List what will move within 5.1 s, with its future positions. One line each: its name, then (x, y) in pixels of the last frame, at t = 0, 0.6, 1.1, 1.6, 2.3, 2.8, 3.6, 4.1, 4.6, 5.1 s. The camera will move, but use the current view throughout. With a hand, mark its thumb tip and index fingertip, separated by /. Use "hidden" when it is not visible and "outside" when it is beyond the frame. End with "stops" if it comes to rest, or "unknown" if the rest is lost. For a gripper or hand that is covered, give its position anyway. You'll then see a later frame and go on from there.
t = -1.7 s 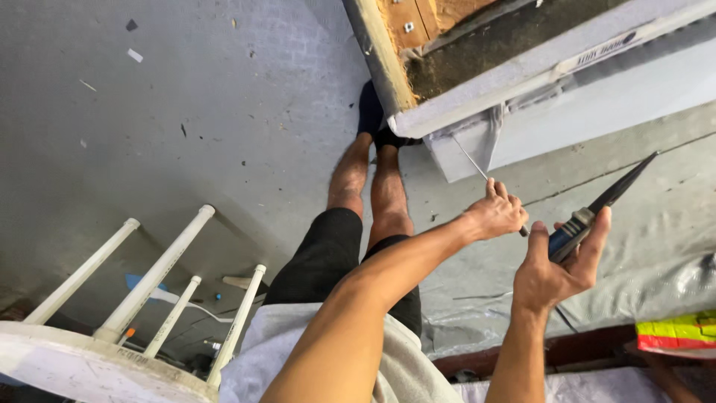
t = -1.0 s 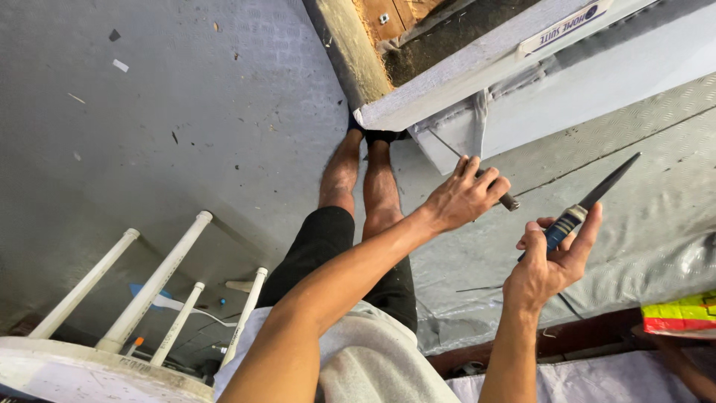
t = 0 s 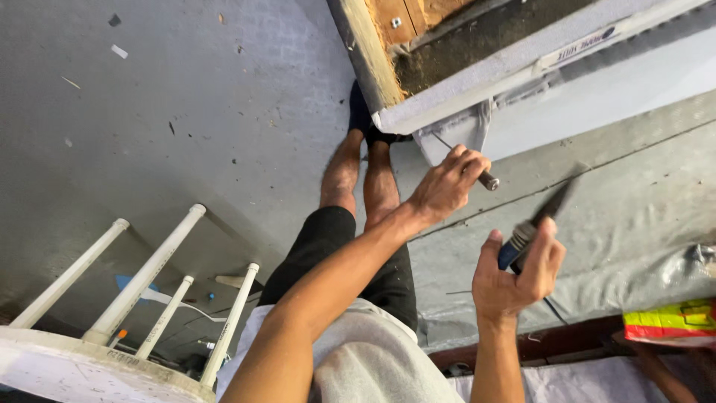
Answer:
long thin screwdriver with dark handle: (465, 160) (474, 163) (464, 182) (451, 184) (451, 180) (449, 172) (458, 181) (454, 174) (348, 200) (337, 195)
needle-nose pliers with blue handles: (535, 223) (497, 199) (535, 224) (531, 222) (521, 222) (521, 263) (505, 238) (545, 247) (445, 178) (436, 165)
left hand: (466, 178)/(484, 166) (466, 185)/(487, 171) (483, 216)/(484, 206) (467, 208)/(476, 203) (461, 204)/(475, 198) (446, 191)/(469, 183) (468, 199)/(482, 193) (476, 209)/(468, 197) (383, 195)/(379, 181) (369, 188)/(365, 181)
right hand: (494, 228)/(532, 208) (487, 238)/(518, 212) (497, 241)/(549, 220) (493, 242)/(546, 219) (484, 242)/(533, 218) (478, 246)/(516, 235) (470, 249)/(519, 226) (507, 258)/(543, 237) (444, 201)/(449, 172) (446, 184)/(442, 162)

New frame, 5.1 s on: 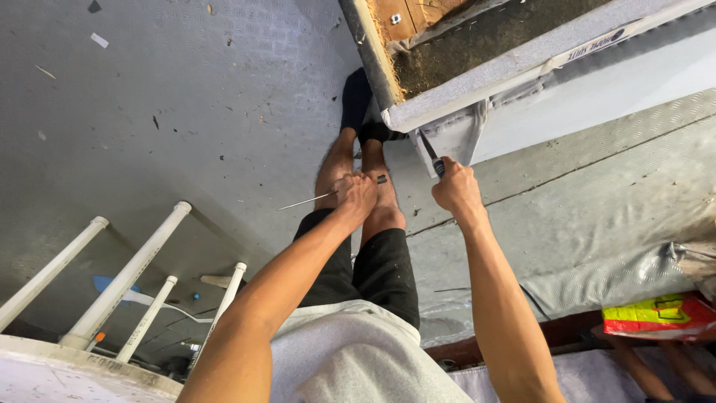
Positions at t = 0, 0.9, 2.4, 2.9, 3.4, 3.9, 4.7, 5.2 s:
long thin screwdriver with dark handle: (335, 193) (330, 181) (366, 157) (362, 154) (366, 153) stops
needle-nose pliers with blue handles: (436, 161) (437, 167) (442, 163) (439, 157) (440, 152) (476, 178) (446, 155) (441, 143)
left hand: (367, 185)/(363, 178) (365, 174)/(363, 169) (390, 153)/(412, 126) (390, 147)/(414, 120) (392, 149)/(415, 120) stops
right hand: (447, 180)/(442, 159) (435, 183)/(440, 159) (443, 185)/(446, 161) (451, 180)/(447, 154) (447, 168)/(449, 149) (464, 180)/(470, 172) (450, 175)/(452, 158) (451, 161)/(451, 157)

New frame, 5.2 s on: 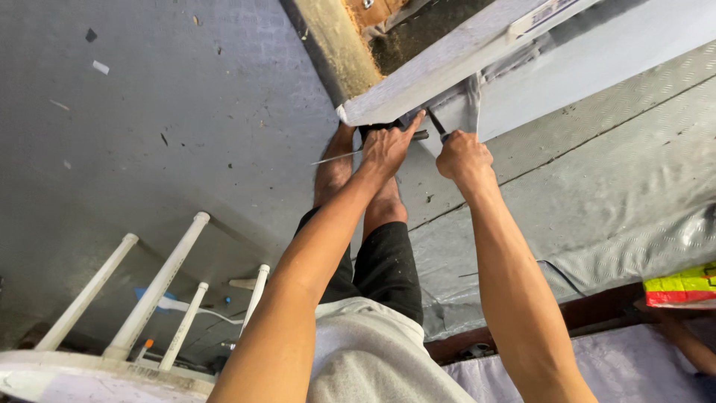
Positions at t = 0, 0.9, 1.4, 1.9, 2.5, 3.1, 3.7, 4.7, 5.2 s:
long thin screwdriver with dark handle: (370, 149) (370, 148) (388, 141) (396, 150) (382, 163) (367, 157) (393, 160) (458, 147) (451, 138)
needle-nose pliers with blue handles: (444, 137) (464, 140) (460, 193) (454, 182) (423, 201) (424, 202) (441, 189) (445, 203) (443, 200)
left hand: (392, 141)/(419, 110) (395, 139)/(423, 114) (416, 134)/(439, 102) (432, 109)/(427, 86) (404, 149)/(422, 114) (386, 144)/(410, 113) (414, 144)/(416, 105) (490, 164)/(482, 160) (491, 157)/(479, 147)
right hand: (455, 155)/(455, 150) (450, 155)/(462, 141) (445, 201)/(450, 193) (439, 189)/(445, 177) (414, 212)/(415, 200) (419, 213)/(416, 202) (429, 196)/(432, 182) (432, 206)/(434, 199) (432, 207)/(434, 200)

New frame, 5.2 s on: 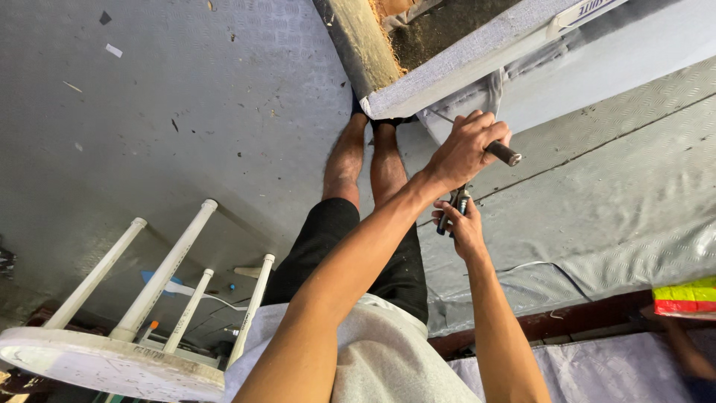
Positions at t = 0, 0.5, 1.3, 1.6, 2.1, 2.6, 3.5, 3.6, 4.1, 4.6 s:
long thin screwdriver with dark handle: (473, 133) (465, 127) (466, 136) (469, 131) (471, 126) (472, 132) (477, 124) (475, 133) (463, 142) (457, 140)
needle-nose pliers with blue handles: (458, 197) (511, 186) (555, 186) (519, 173) (548, 185) (589, 185) (533, 164) (534, 166) (531, 181) (528, 179)
left hand: (516, 155)/(502, 143) (503, 125)/(485, 133) (497, 138)/(489, 142) (506, 135)/(496, 138) (504, 129)/(495, 133) (506, 136)/(499, 139) (512, 124)/(501, 131) (509, 136)/(501, 142) (499, 153)/(490, 154) (491, 149)/(481, 153)
right hand: (446, 204)/(448, 196) (470, 211)/(532, 178) (509, 204)/(574, 182) (489, 197)/(533, 165) (500, 189)/(557, 171) (522, 203)/(607, 188) (493, 188)/(550, 156) (492, 188)/(554, 160) (490, 203)/(550, 170) (488, 202)/(545, 174)

